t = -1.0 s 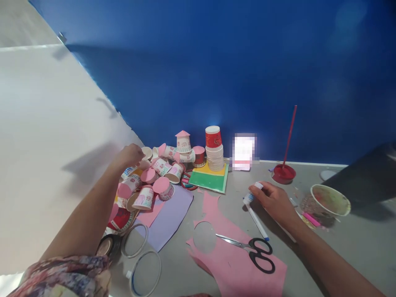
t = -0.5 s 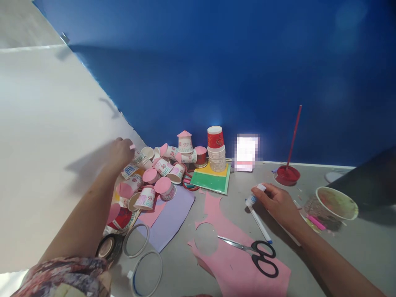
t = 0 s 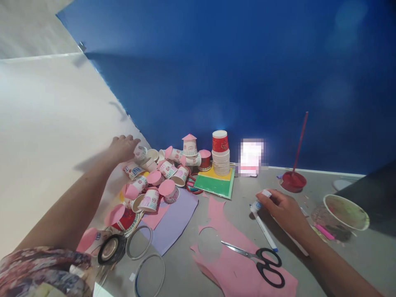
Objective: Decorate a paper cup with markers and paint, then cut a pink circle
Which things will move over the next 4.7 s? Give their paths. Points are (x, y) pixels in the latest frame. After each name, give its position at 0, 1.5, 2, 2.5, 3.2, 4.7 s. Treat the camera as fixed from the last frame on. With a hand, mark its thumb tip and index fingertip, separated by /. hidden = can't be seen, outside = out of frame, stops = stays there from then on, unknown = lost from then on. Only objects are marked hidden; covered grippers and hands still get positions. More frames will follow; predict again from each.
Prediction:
white paper cup: hidden hidden hidden hidden (235, 208) (242, 204)
small glue bottle: (260, 201) (260, 199) (261, 197) (265, 191) (272, 181) (279, 185)
pink sheet with circular cutouts: (243, 266) (243, 266) (243, 266) (243, 266) (243, 266) (247, 293)
left hand: (135, 153)/(138, 144) (153, 165)/(151, 161) (157, 156)/(144, 163) unknown
right hand: (258, 193)/(264, 206) (258, 193)/(262, 204) (258, 190)/(261, 200) (263, 185)/(264, 192) (268, 184)/(265, 182) (271, 188)/(273, 186)

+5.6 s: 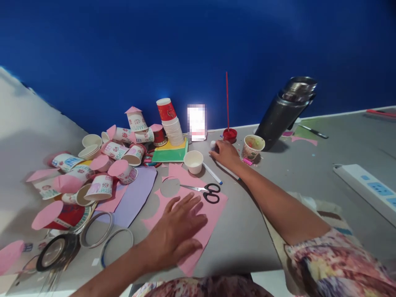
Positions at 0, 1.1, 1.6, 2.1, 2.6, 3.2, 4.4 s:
white paper cup: (194, 163) (192, 163) (194, 163) (186, 163) (181, 173) (180, 174) (197, 184)
white marker with pink end: hidden hidden (228, 159) (228, 159) (228, 159) (224, 153) (174, 139)
left hand: (198, 243)/(206, 220) (196, 171)/(182, 152) (197, 170)/(189, 155) (193, 167)/(180, 153) (188, 172)/(186, 171) (187, 176)/(178, 165) (203, 192)/(196, 173)
right hand: (211, 152)/(213, 151) (212, 149)/(217, 144) (202, 132)/(204, 138) (225, 130)/(229, 140) (235, 165)/(241, 168) (237, 170)/(241, 172) (214, 168)/(207, 165)

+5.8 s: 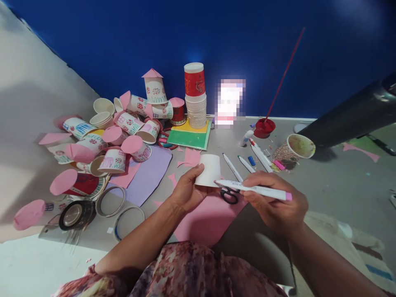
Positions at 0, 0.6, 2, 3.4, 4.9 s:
white marker with pink end: (255, 190) (252, 195) (254, 195) (253, 198) (258, 197)
right hand: (242, 189)/(242, 187) (239, 195)/(237, 193) (242, 194)/(239, 194) (241, 197)/(238, 195) (242, 194)/(240, 193)

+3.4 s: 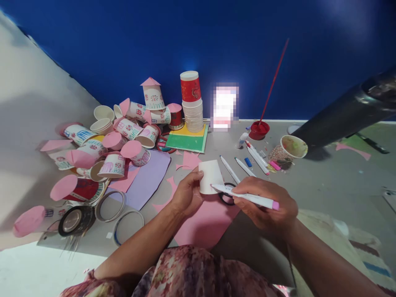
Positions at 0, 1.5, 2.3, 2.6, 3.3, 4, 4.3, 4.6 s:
white marker with pink end: (246, 196) (249, 195) (249, 196) (249, 199) (252, 198) (258, 197) stops
right hand: (237, 196)/(233, 195) (237, 194)/(235, 192) (237, 195)/(234, 195) (236, 198)/(233, 196) (240, 194)/(238, 195) (244, 193)/(243, 195) (242, 195)/(240, 196) (245, 193)/(244, 197)

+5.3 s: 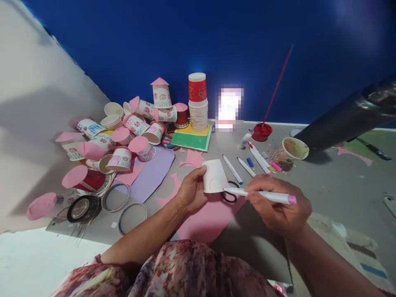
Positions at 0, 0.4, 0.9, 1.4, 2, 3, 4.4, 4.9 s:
white marker with pink end: (260, 195) (260, 194) (260, 191) (259, 192) (262, 192) (258, 194) (255, 202) (267, 190)
left hand: (207, 166)/(217, 165) (207, 166)/(217, 166) (209, 170)/(215, 167) (211, 171)/(216, 167) (210, 170)/(216, 168) (215, 173)/(220, 170) (218, 173)/(218, 170) (213, 169)/(214, 170)
right hand: (250, 188)/(247, 195) (250, 189)/(246, 195) (248, 186)/(246, 191) (247, 188)/(244, 191) (249, 186)/(247, 192) (246, 189)/(244, 191) (244, 195)/(243, 204) (256, 183)/(253, 191)

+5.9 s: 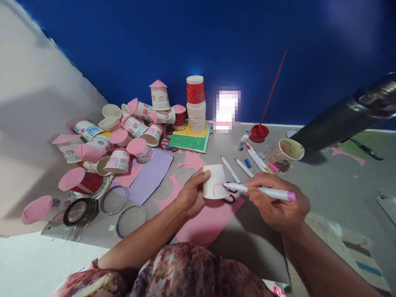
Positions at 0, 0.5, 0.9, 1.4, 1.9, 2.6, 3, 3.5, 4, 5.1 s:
white marker with pink end: (259, 191) (259, 191) (257, 193) (259, 193) (259, 194) (260, 197) (255, 198) (258, 194) (259, 192) (262, 192)
right hand: (248, 185)/(247, 192) (247, 186)/(246, 191) (245, 189)/(244, 194) (247, 187)/(245, 195) (246, 189)/(244, 194) (249, 190)/(247, 200) (244, 192)/(243, 202) (247, 190)/(244, 196) (249, 187)/(247, 195) (252, 186)/(250, 194)

